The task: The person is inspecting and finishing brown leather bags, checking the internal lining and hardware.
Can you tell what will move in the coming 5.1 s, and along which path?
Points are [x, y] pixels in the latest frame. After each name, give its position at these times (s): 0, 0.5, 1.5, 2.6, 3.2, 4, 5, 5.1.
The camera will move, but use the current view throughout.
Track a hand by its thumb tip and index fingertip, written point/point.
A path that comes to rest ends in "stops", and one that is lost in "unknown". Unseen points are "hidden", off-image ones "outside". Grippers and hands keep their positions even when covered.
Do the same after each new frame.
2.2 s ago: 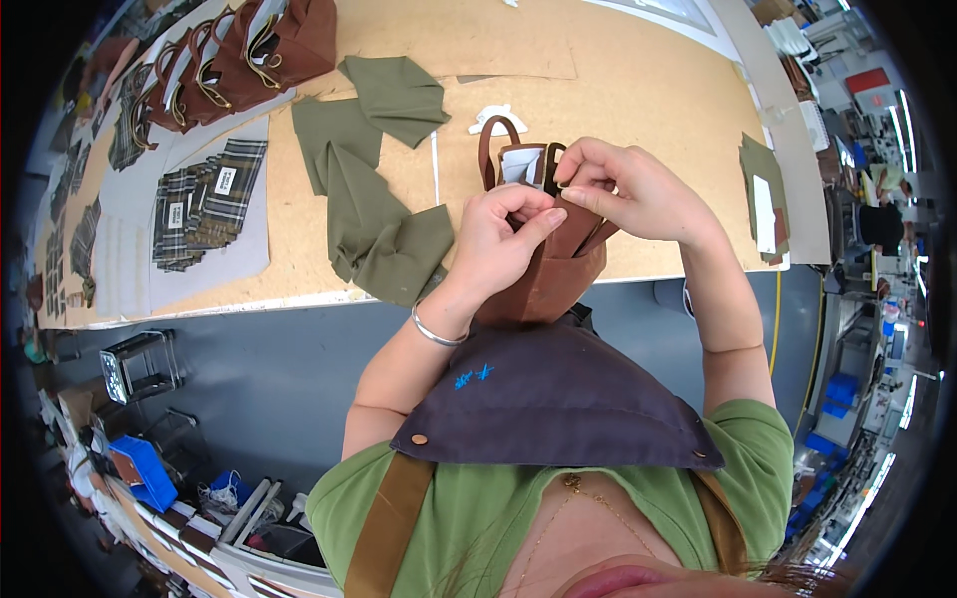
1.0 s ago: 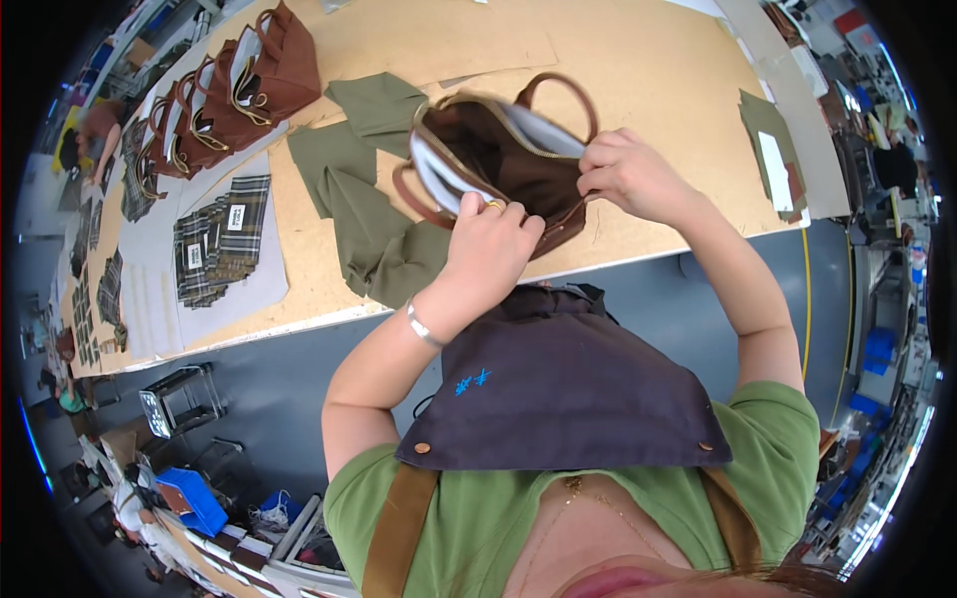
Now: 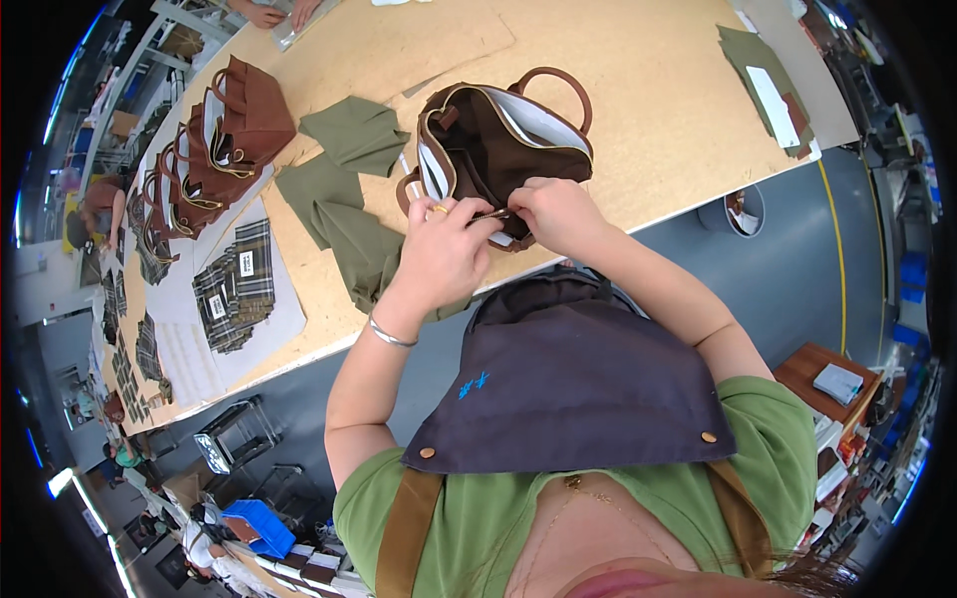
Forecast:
brown leather handbag: [501, 161] [515, 228] [508, 233] [506, 227] [504, 229] [504, 230] [515, 234] [516, 234]
left hand: [475, 236]/[487, 227] [484, 217]/[479, 205] [485, 222]/[472, 213] [491, 200]/[479, 194] [492, 196]/[475, 199] [493, 193]/[486, 194] stops
right hand: [521, 216]/[519, 210] [526, 203]/[519, 199] [526, 210]/[515, 213] [522, 195]/[522, 196] [523, 196]/[522, 200] [519, 206]/[520, 208] [517, 231]/[535, 228] [516, 230]/[530, 229]

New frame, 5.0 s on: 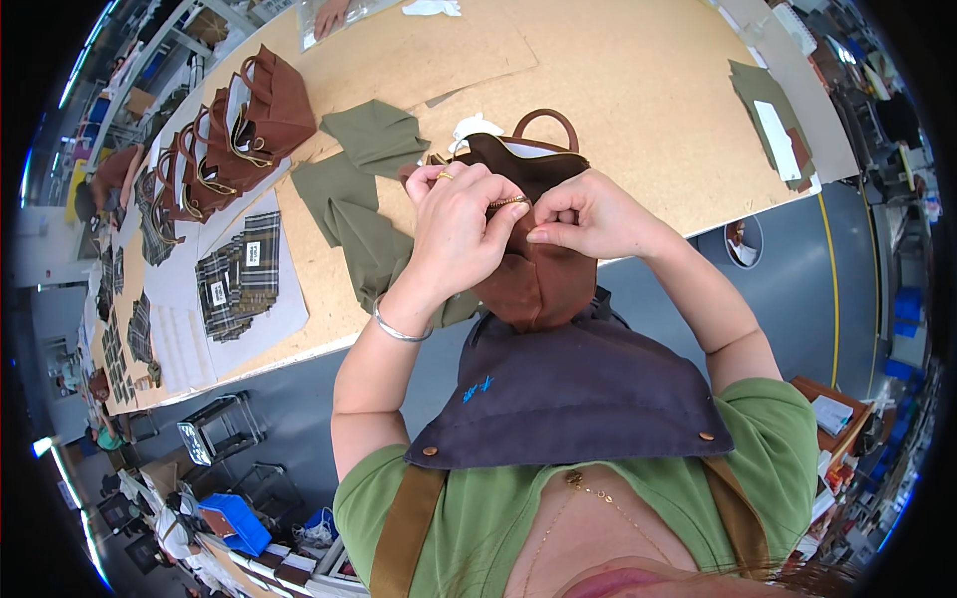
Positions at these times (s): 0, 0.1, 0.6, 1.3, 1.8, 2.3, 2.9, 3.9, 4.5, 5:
left hand: [517, 207]/[510, 206] [516, 207]/[510, 208] [512, 206]/[510, 207] [512, 206]/[509, 208] [516, 218]/[510, 218] [529, 232]/[532, 215] [518, 230]/[510, 221] [503, 227]/[499, 229] [508, 222]/[501, 208] [518, 211]/[511, 200]
right hand: [534, 240]/[550, 239] [533, 239]/[545, 239] [522, 231]/[532, 228] [525, 225]/[533, 225] [564, 247]/[574, 213] [572, 222]/[572, 216] [562, 212]/[558, 210] [552, 217]/[549, 216] [540, 216]/[546, 208] [541, 231]/[547, 212]

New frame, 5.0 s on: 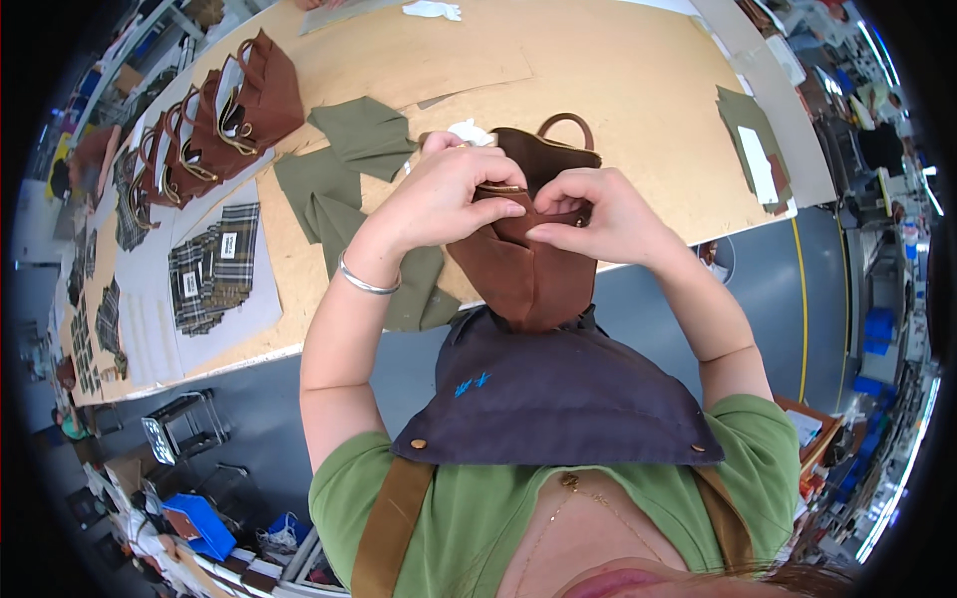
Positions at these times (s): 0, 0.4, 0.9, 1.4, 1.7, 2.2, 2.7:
brown leather handbag: [531, 236] [529, 240] [531, 245] [533, 244] [532, 245] [523, 229] [535, 209]
left hand: [516, 216]/[509, 204] [508, 209]/[503, 207] [509, 216]/[498, 214] [504, 216]/[501, 212] [506, 230]/[501, 226] [480, 253]/[472, 234] [472, 255]/[416, 220]
right hand: [537, 238]/[544, 219] [521, 235]/[529, 222] [514, 232]/[519, 228] [518, 242]/[525, 235] [514, 248]/[522, 243] [550, 281]/[560, 268] [597, 192]/[613, 153]

